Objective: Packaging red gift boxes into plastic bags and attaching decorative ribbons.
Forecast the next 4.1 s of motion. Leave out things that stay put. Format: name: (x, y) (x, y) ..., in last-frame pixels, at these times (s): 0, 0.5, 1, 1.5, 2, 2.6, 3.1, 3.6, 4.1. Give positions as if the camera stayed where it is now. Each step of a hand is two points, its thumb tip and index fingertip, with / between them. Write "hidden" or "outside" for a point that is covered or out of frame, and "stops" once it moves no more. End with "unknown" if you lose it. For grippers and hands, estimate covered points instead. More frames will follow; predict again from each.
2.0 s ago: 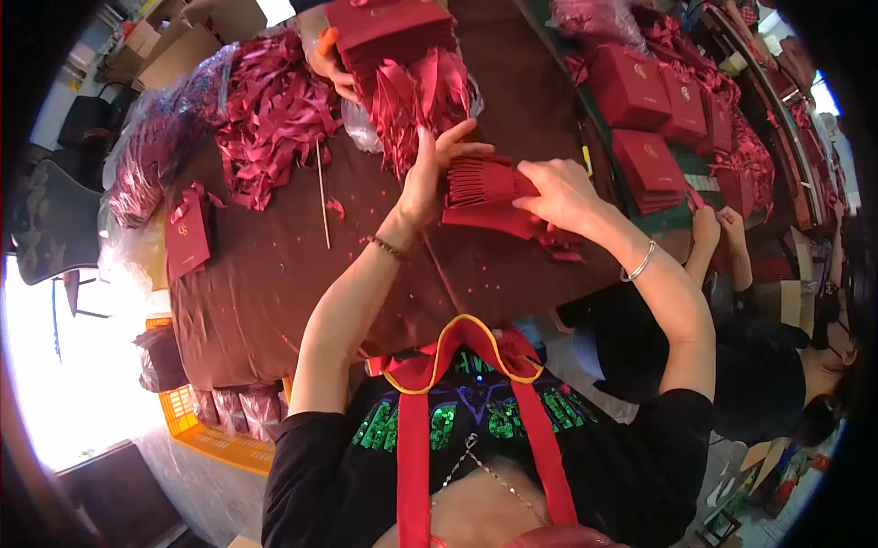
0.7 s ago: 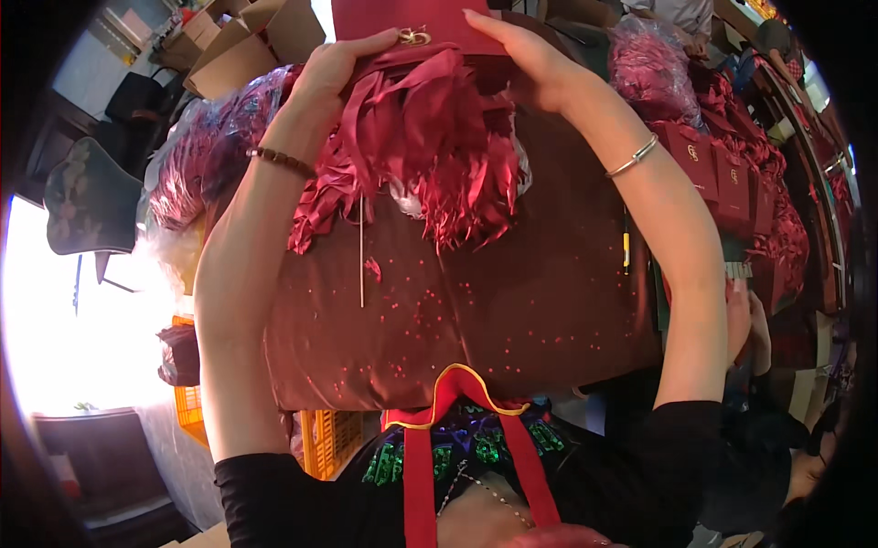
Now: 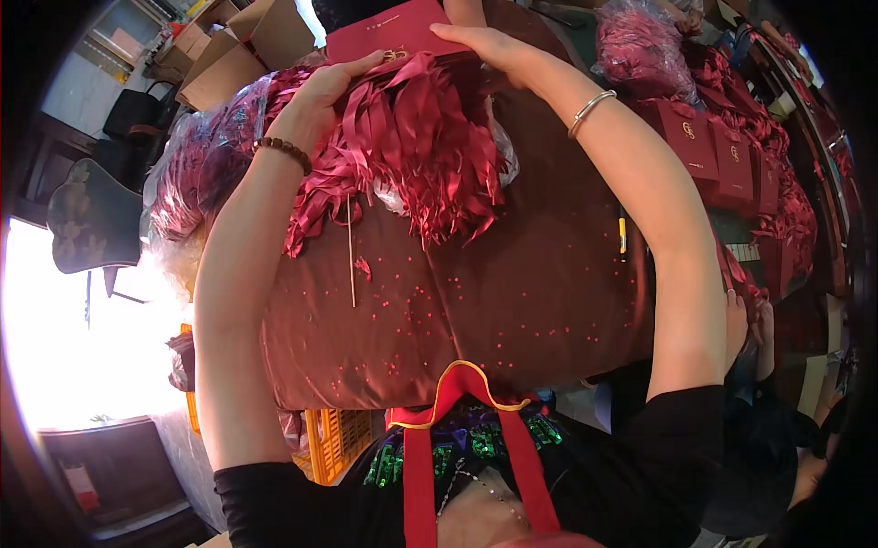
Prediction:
stack of red gift boxes with ribbons: (403, 58) (410, 66) (415, 62) (436, 87) (437, 91) (432, 92) (429, 99) stops
clear plastic bag: (392, 196) (392, 196) (392, 196) (392, 196) (392, 196) (392, 196) (494, 201) hidden hidden
left hand: (382, 50)/(397, 58) (397, 53)/(384, 68) (401, 51)/(368, 19) (456, 84)/(444, 48) (449, 99)/(435, 54) (457, 96)/(438, 51) (459, 91)/(427, 48) (473, 88)/(447, 42) (477, 87)/(453, 43)
right hand: (427, 30)/(442, 48) (436, 35)/(448, 51) (427, 47)/(444, 59) (432, 52)/(450, 59) (504, 135)/(514, 126) (507, 167)/(500, 149) (478, 216)/(465, 184) (468, 249)/(454, 224) (449, 194)/(420, 214)

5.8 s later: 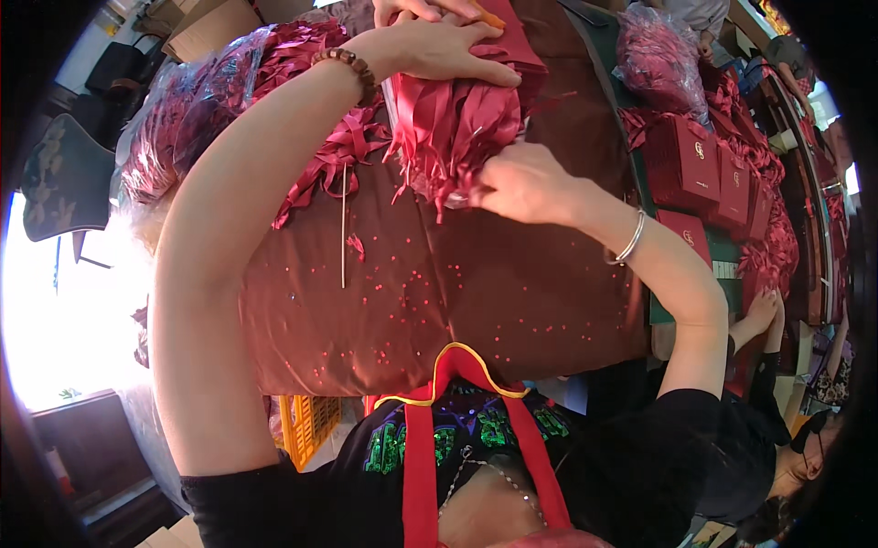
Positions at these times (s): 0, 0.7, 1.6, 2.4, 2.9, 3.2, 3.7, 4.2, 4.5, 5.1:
stack of red gift boxes with ribbons: (469, 79) (463, 81) (472, 75) (479, 80) (470, 91) (464, 84) (442, 69) stops
clear plastic bag: (466, 196) (450, 198) (494, 138) (519, 119) (470, 101) (470, 105) (463, 117) (444, 114) (441, 113) (445, 93)
left hand: (511, 88)/(486, 29) (514, 87)/(492, 28) (498, 54)/(496, 36) (482, 66)/(491, 51) (451, 71)/(464, 60) (428, 36)/(449, 38) (387, 39)/(395, 20) (356, 168)/(369, 140) (352, 159)/(349, 154) outside/(320, 8)
right hand: (481, 199)/(502, 189) (489, 192)/(484, 189) (525, 157)/(529, 154) (507, 31)/(513, 43) (478, 6)/(477, 10) (445, 21)/(454, 29) (453, 39)/(470, 26) (452, 32)/(479, 26) (449, 33)/(476, 28) (445, 36)/(465, 37)

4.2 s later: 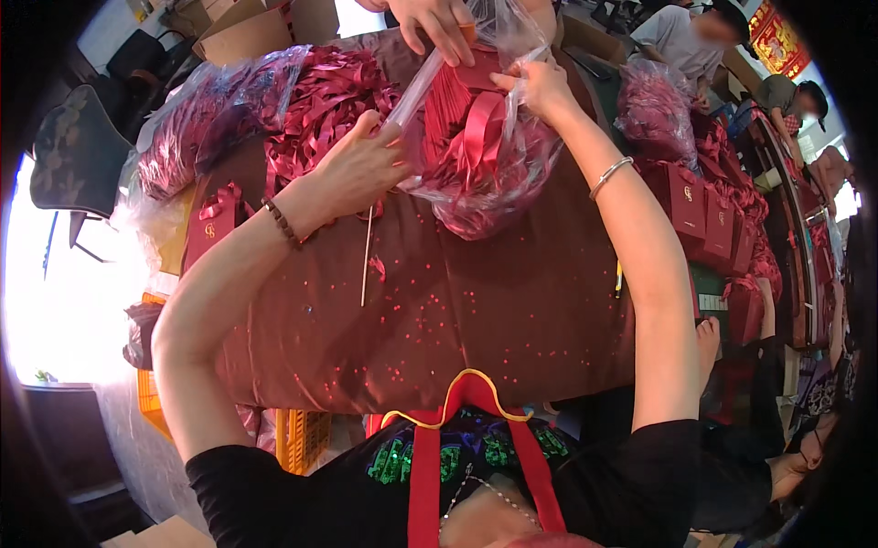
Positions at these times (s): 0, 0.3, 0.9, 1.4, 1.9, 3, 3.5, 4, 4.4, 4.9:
clear plastic bag: (483, 153) (490, 151) (476, 136) (476, 122) (480, 135) (491, 121) (476, 124) (479, 126) (478, 126) (466, 119)
left hand: (392, 193)/(406, 168) (416, 179)/(417, 173) (381, 26)/(390, 41) (468, 52)/(459, 44) (488, 52)/(484, 43) (494, 72)/(492, 79) (500, 80)/(498, 72) (492, 62)/(499, 60) (413, 20)/(438, 16) outside
right hand: (485, 81)/(506, 77) (483, 81)/(504, 78) (480, 83)/(495, 86) (481, 83)/(498, 82) (490, 86)/(492, 84) (597, 61)/(570, 40) (499, 31)/(480, 32) (511, 32)/(482, 40) (513, 38)/(489, 43) (489, 57)/(482, 65)

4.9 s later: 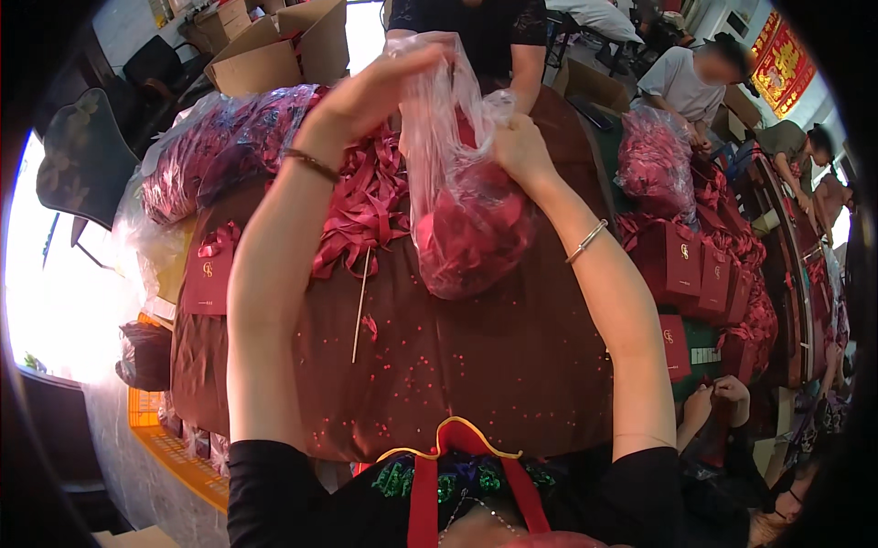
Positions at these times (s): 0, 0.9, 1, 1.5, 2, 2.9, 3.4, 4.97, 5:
stack of red gift boxes with ribbons: (471, 185) (471, 185) (471, 185) (471, 185) (471, 185) (471, 185) (471, 185) (526, 325) (526, 324)
clear plastic bag: (468, 185) (475, 193) (479, 195) (477, 196) (490, 192) (486, 199) (487, 204) (529, 329) (528, 328)
left hand: (419, 45)/(438, 36) (475, 84)/(483, 96) (481, 76)/(484, 85) (506, 77)/(510, 82) (425, 75)/(434, 77) (462, 65)/(476, 72) (538, 107)/(537, 108) (497, 155)/(528, 162) (494, 157)/(527, 164)
right hand: (495, 118)/(488, 124) (477, 128)/(479, 126) (475, 135)/(483, 129) (468, 152)/(474, 133) (593, 124)/(571, 106) (507, 99)/(497, 104) (562, 83)/(504, 94) (601, 216)/(591, 197) (606, 221)/(598, 201)

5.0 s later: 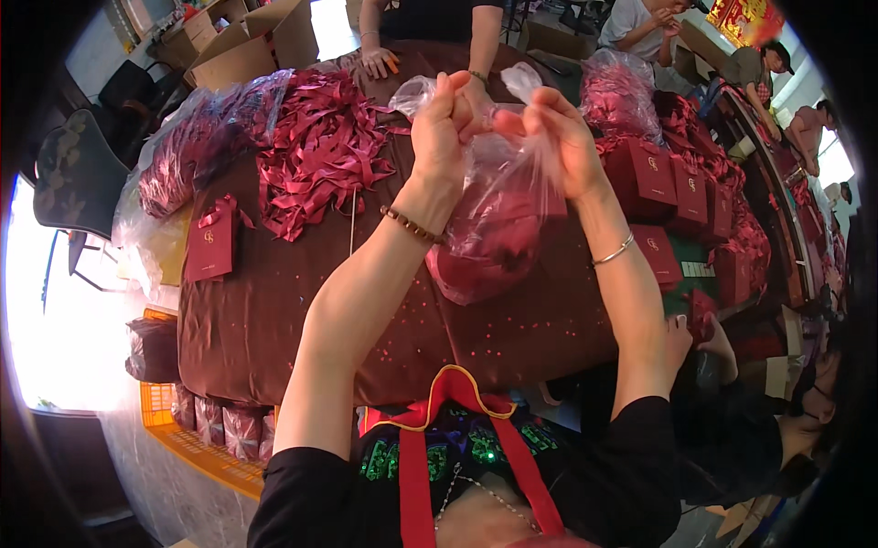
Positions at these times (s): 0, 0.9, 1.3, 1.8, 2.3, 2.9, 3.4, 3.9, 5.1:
stack of red gift boxes with ribbons: (497, 212) (489, 207) (484, 201) (486, 203) (486, 204) (486, 210) (486, 207) (483, 208) (477, 198)
clear plastic bag: (497, 208) (489, 203) (481, 200) (481, 201) (481, 203) (480, 203) (477, 200) (475, 201) (468, 187)
left hand: (440, 71)/(471, 77) (579, 90)/(572, 113) (566, 111)/(567, 103) (487, 101)/(483, 104) (521, 153)/(520, 135) (471, 160)/(479, 136) (481, 154)/(484, 133) (481, 159)/(484, 144) (474, 100)/(456, 102)
right hand: (541, 103)/(529, 87) (529, 130)/(502, 135) (500, 127)/(483, 129) (498, 122)/(485, 131) (506, 121)/(493, 121) (488, 137)/(486, 136) (503, 140)/(507, 141) (506, 145)/(504, 139) (498, 138)/(499, 132)

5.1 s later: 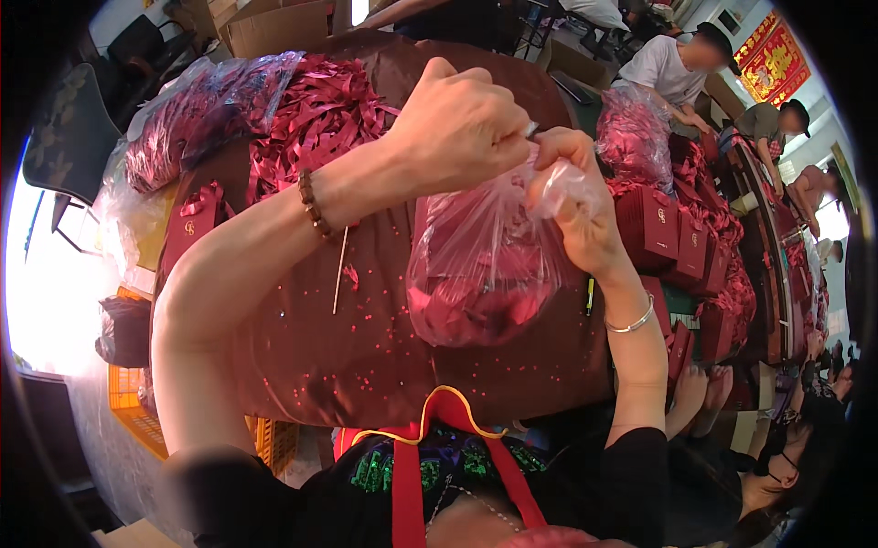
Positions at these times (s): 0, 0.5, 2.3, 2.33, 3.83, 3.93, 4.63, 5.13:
stack of red gift boxes with ribbons: (487, 244) (499, 243) (519, 326) (516, 328) (505, 349) (505, 354) (512, 369) (504, 389)
clear plastic bag: (487, 244) (499, 243) (521, 324) (518, 325) (507, 352) (506, 356) (512, 369) (503, 391)
left hand: (509, 141)/(488, 139) (469, 160)/(455, 169) (516, 281)/(474, 299) (514, 282)/(471, 300) (483, 423)/(442, 400) (482, 423)/(453, 400) (519, 417)/(502, 400) (568, 352)/(584, 333)
right hand: (535, 200)/(533, 188) (562, 254)/(550, 258) (650, 340)/(628, 367) (656, 336)/(635, 363) (581, 419)/(594, 406) (575, 445)/(591, 427) (536, 400)/(537, 353) (539, 377)/(541, 365)

